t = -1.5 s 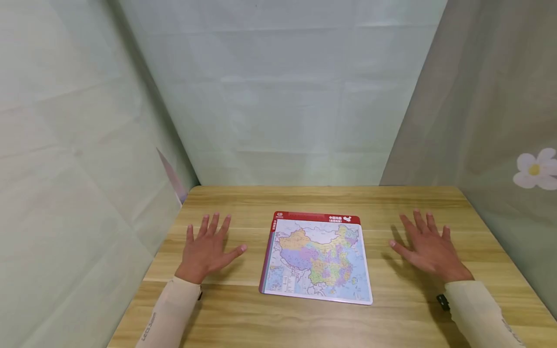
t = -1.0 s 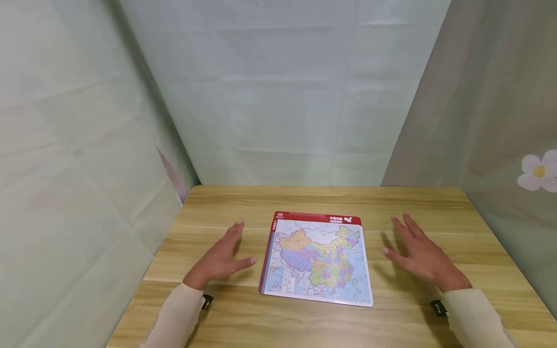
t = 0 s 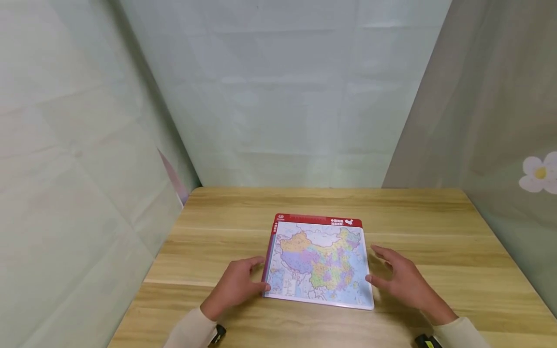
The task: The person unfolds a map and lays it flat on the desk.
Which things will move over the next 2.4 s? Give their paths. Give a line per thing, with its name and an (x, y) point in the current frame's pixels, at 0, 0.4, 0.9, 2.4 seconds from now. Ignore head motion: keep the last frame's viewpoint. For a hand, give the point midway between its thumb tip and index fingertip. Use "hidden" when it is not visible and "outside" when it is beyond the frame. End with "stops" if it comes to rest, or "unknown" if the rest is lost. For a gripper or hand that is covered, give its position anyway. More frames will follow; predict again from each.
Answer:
left hand: (258, 274) (261, 282) stops
right hand: (359, 262) (355, 279) (350, 288) (345, 286)

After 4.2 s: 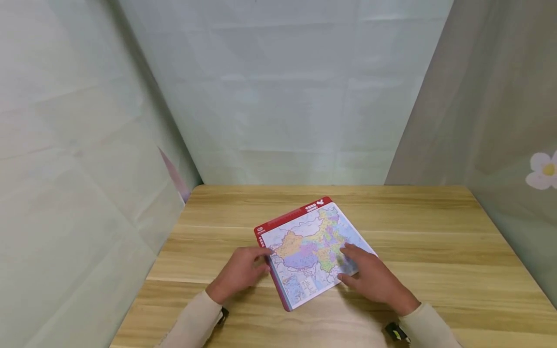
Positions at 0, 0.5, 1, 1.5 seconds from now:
left hand: (263, 262) (251, 234) stops
right hand: (331, 264) (286, 293) (275, 299) (278, 299)

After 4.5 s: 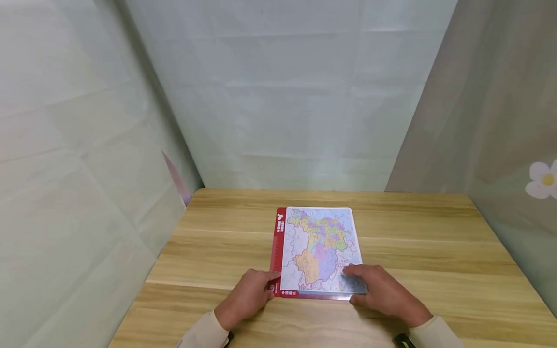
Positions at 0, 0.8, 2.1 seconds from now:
right hand: (337, 287) (306, 290) (292, 293)

